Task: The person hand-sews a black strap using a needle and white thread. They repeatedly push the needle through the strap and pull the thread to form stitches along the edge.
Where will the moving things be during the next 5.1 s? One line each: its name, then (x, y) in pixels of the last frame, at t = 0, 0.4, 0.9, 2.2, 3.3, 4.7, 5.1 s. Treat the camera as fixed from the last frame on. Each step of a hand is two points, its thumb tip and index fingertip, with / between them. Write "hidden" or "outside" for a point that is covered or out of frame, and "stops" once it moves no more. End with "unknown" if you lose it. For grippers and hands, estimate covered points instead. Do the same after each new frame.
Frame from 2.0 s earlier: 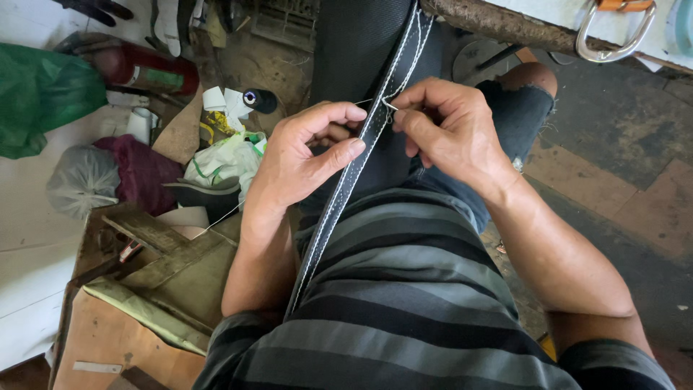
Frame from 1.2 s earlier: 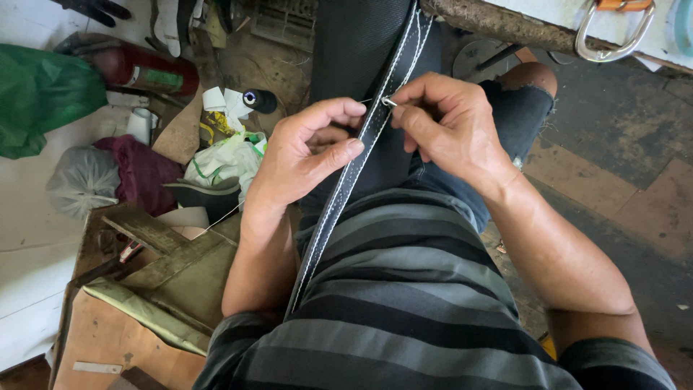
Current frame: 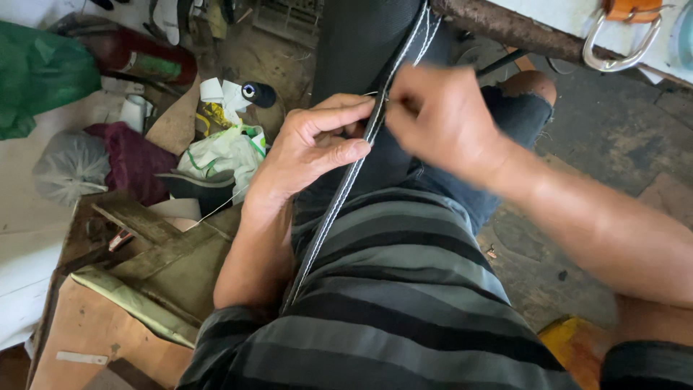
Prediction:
wooden-handled sewing awl needle: (407, 104) (412, 116) (416, 113) (414, 108) (406, 125) (392, 115) (420, 118)
white thread: (369, 94) (376, 99) (354, 86) (370, 100) (376, 109) (374, 105) (370, 114)
left hand: (367, 151)/(373, 105) (373, 140)/(381, 111) (327, 78)/(336, 73) (349, 113)/(361, 126) (363, 154)/(367, 109) (365, 151)/(370, 105) (361, 126)/(364, 109)
right hand: (399, 103)/(402, 111) (402, 114)/(399, 108) (408, 107)/(408, 94) (390, 105)/(395, 116) (399, 125)/(390, 114) (392, 113)/(398, 117) (410, 122)/(407, 105)

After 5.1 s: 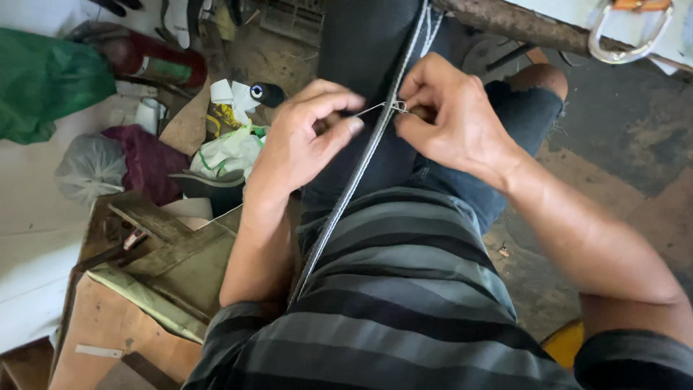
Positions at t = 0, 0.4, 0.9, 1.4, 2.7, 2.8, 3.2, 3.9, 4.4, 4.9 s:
wooden-handled sewing awl needle: (420, 113) (422, 104) (419, 105) (396, 156) (408, 104) (407, 104) (416, 118) (421, 110) (415, 154) (410, 131)
white thread: (369, 109) (371, 107) (377, 106) (374, 113) (380, 105) (378, 106) (366, 118) (379, 109) (378, 121) (377, 113)
left hand: (360, 122)/(363, 105) (357, 121)/(367, 114) (362, 114)/(370, 133) (366, 110)/(371, 96) (371, 154)/(379, 110) (368, 154)/(376, 109) (356, 130)/(350, 138) (355, 121)/(364, 135) (362, 120)/(369, 113) (363, 154)/(368, 117)
right hand: (411, 117)/(407, 100) (394, 104)/(402, 115) (396, 111)/(395, 118) (376, 155)/(372, 142) (384, 115)/(396, 117) (388, 114)/(395, 116) (411, 119)/(411, 107) (392, 113)/(398, 123) (390, 150)/(387, 138) (403, 128)/(392, 122)

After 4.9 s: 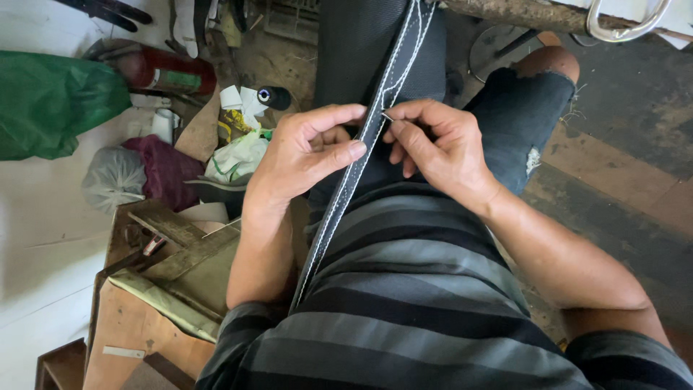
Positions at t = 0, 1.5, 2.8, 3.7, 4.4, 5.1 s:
wooden-handled sewing awl needle: (405, 127) (413, 117) (411, 143) (393, 121) (416, 123) (411, 122)
white thread: (371, 112) (352, 121) (328, 178) (221, 226) (347, 138) (365, 114)
left hand: (359, 153)/(363, 115) (332, 138)/(343, 139) (356, 141)/(361, 122) (358, 150)/(363, 116) (335, 151)/(342, 153) (352, 127)/(359, 139)
right hand: (398, 125)/(387, 119) (393, 116)/(389, 122) (389, 142)/(383, 140) (382, 119)/(379, 110) (392, 122)/(388, 129) (383, 122)/(380, 125)

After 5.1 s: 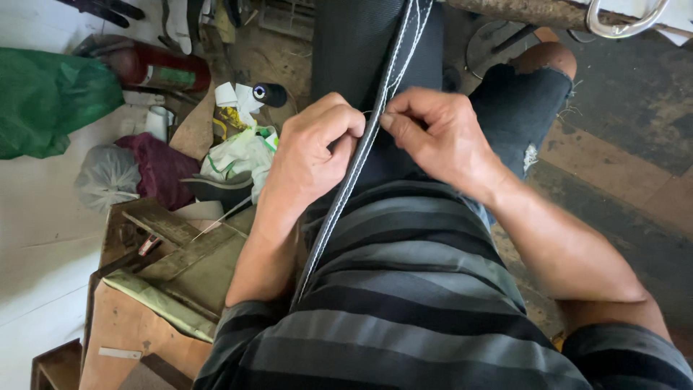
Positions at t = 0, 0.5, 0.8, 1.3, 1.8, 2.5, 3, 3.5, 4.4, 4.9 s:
black strap with white stitching: (361, 157) (363, 157) (360, 161) (361, 160) (359, 157) (366, 157) (367, 159) (361, 160) (352, 168) (352, 168)
wooden-handled sewing awl needle: (414, 120) (416, 147) (405, 137) (396, 135) (405, 126) (413, 119) (418, 127) (407, 132) (409, 167) (398, 141)
white thread: (368, 112) (372, 128) (371, 122) (372, 119) (360, 132) (375, 112) (375, 120) (369, 116) (376, 139) (362, 133)
left hand: (355, 125)/(362, 137) (356, 140)/(362, 125) (358, 154)/(364, 123) (370, 151)/(376, 120) (361, 149)/(368, 115) (365, 111)/(373, 118) (365, 133)/(366, 144) (359, 132)/(360, 141) (346, 132)/(356, 129) (353, 162)/(368, 130)
right hand: (385, 120)/(383, 123) (388, 150)/(390, 144) (395, 138)/(387, 128) (388, 127)/(386, 132) (387, 129)/(387, 114) (392, 126)/(386, 131) (391, 125)/(390, 133) (388, 125)/(384, 122) (379, 167)/(385, 157) (388, 145)/(383, 132)

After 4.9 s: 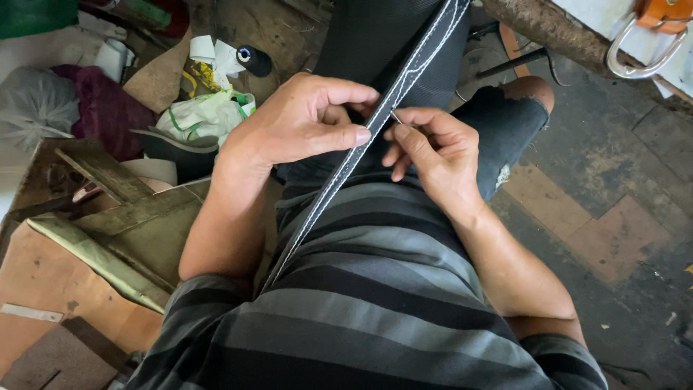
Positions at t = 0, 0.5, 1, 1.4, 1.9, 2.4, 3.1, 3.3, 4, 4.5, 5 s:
black strap with white stitching: (363, 144) (363, 144) (354, 142) (359, 130) (403, 63) (370, 83) (375, 100) (377, 100) (367, 105) (370, 113) (370, 113)
wooden-handled sewing awl needle: (409, 128) (412, 126) (411, 112) (412, 109) (454, 39) (446, 49) (448, 66) (450, 65) (441, 66) (457, 79) (457, 79)
white thread: (381, 109) (385, 109) (382, 105) (354, 84) (316, 58) (410, 23) (413, 34) (391, 52) (385, 35) (380, 15) (397, 74)
left hand: (369, 137)/(385, 108) (372, 137)/(384, 105) (370, 129)/(385, 102) (372, 122)/(386, 89) (402, 34)/(419, 12) (398, 19)/(409, 22) (407, 17)/(407, 23) (374, 59)/(366, 68) (363, 37)/(375, 34) (337, 26)/(346, 16) (248, 138)/(242, 139)
right hand: (399, 130)/(395, 116) (402, 121)/(396, 121) (394, 112)/(400, 114) (395, 105)/(393, 104) (437, 34)/(437, 28) (424, 40)/(430, 44) (425, 61)/(433, 58) (423, 62)/(442, 51) (425, 60)/(424, 63) (437, 13)/(442, 27) unknown

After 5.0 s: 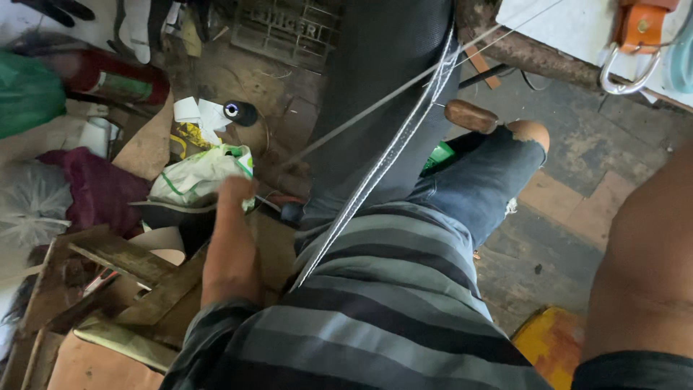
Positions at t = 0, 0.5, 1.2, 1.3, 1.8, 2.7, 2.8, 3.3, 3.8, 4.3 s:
wooden-handled sewing awl needle: (468, 115) (468, 115) (449, 107) (451, 107) (462, 106) (453, 102) (459, 101) (458, 118) (449, 137) (447, 125)
white thread: (379, 104) (356, 60) (323, 102) (325, 103) (420, 94) (415, 91) (425, 96) (437, 90) (417, 109) (424, 104)
left hand: (248, 190)/(242, 191) (311, 40)/(313, 50) (406, 94)/(421, 88) (407, 92)/(421, 90) (420, 95)/(418, 101) (400, 90)/(411, 90) (408, 93)/(418, 97) (416, 106)/(419, 96) (402, 121)/(408, 99) (414, 135)/(420, 104)

